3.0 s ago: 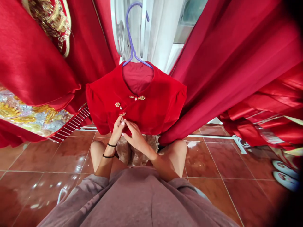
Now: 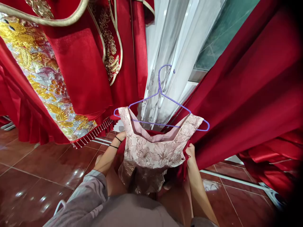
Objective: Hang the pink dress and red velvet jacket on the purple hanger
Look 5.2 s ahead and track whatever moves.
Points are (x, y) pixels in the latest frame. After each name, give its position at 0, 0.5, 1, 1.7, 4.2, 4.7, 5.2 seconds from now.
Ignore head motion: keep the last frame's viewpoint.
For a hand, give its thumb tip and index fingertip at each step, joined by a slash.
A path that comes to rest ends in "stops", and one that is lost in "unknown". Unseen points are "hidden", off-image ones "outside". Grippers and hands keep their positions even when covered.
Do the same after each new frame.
pink floral dress: (151, 156) (148, 154) (144, 147) (145, 148) (142, 164) (140, 166) (137, 163)

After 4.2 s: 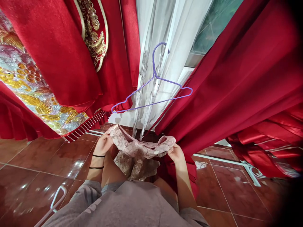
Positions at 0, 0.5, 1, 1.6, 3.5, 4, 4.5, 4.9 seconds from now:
pink floral dress: (139, 153) (136, 155) (131, 152) (136, 145) (146, 137) (143, 136) (142, 136) (141, 138)
left hand: (111, 136)/(114, 127) (116, 130)/(114, 125) (113, 127)/(109, 127) (114, 111)/(111, 111) (109, 94)/(109, 98) (121, 98)/(122, 97) (115, 92)/(117, 94) (114, 90)/(116, 93)
right hand: (170, 142)/(173, 140) (156, 156)/(160, 160) (148, 159)/(146, 161) unknown

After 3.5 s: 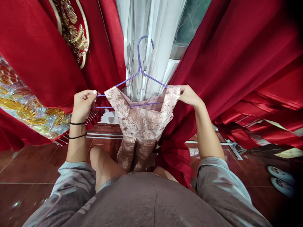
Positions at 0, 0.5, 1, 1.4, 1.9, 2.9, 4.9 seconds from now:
red velvet jacket: (176, 161) (176, 161) (176, 161) (176, 161) (176, 161) (176, 161) (138, 134)
pink floral dress: (141, 129) (137, 128) (137, 129) (136, 131) (136, 129) (135, 128) (118, 117)
left hand: (98, 91)/(99, 95) (111, 94)/(112, 92) (105, 88)/(106, 90) (103, 86)/(105, 90) (103, 85)/(104, 89) (103, 84)/(97, 94) (135, 129)/(134, 131)

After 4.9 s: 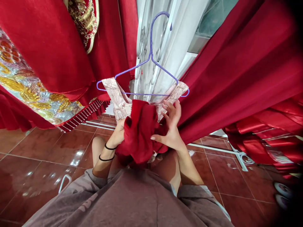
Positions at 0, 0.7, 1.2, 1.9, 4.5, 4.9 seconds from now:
red velvet jacket: (141, 132) (143, 125) (126, 140) (159, 141) (107, 86) (116, 93)
left hand: (139, 126)/(137, 127) (99, 95)/(100, 96) (132, 118)/(129, 117) (152, 117)/(156, 106) (75, 62)/(82, 63) (92, 92)/(87, 102)
right hand: (146, 139)/(168, 101) (175, 122)/(177, 114) (130, 131)/(129, 121) (176, 123)/(174, 116) (116, 88)/(113, 77) (121, 86)/(115, 79)

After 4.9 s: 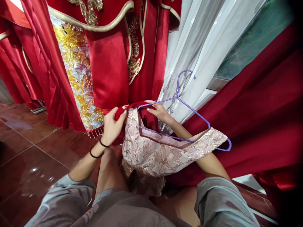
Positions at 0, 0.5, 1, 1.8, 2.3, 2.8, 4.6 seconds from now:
red velvet jacket: (144, 117) (147, 131) (144, 125) (136, 118) (156, 118) (149, 120) (162, 131)
left hand: (126, 112)/(121, 118) (170, 148)/(168, 142) (147, 145)/(146, 139) (123, 91)/(128, 101) (146, 124)/(138, 130) (189, 129)/(187, 126) (182, 130)/(185, 128)
right hand: (146, 110)/(143, 104) (148, 119)/(149, 118) (155, 118)/(152, 118) unknown

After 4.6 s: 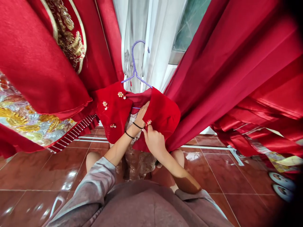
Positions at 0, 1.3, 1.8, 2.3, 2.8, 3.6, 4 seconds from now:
left hand: (153, 110)/(156, 107) (120, 113)/(119, 106) (122, 87)/(122, 88) (118, 90)/(116, 87) (116, 95)/(114, 94) (136, 113)/(130, 115) (146, 113)/(138, 118)
right hand: (143, 129)/(146, 130) (154, 117)/(154, 107) (156, 82)/(153, 84) (148, 85)/(147, 82) (153, 95)/(155, 87) (143, 128)/(147, 119) (130, 137)/(127, 135)

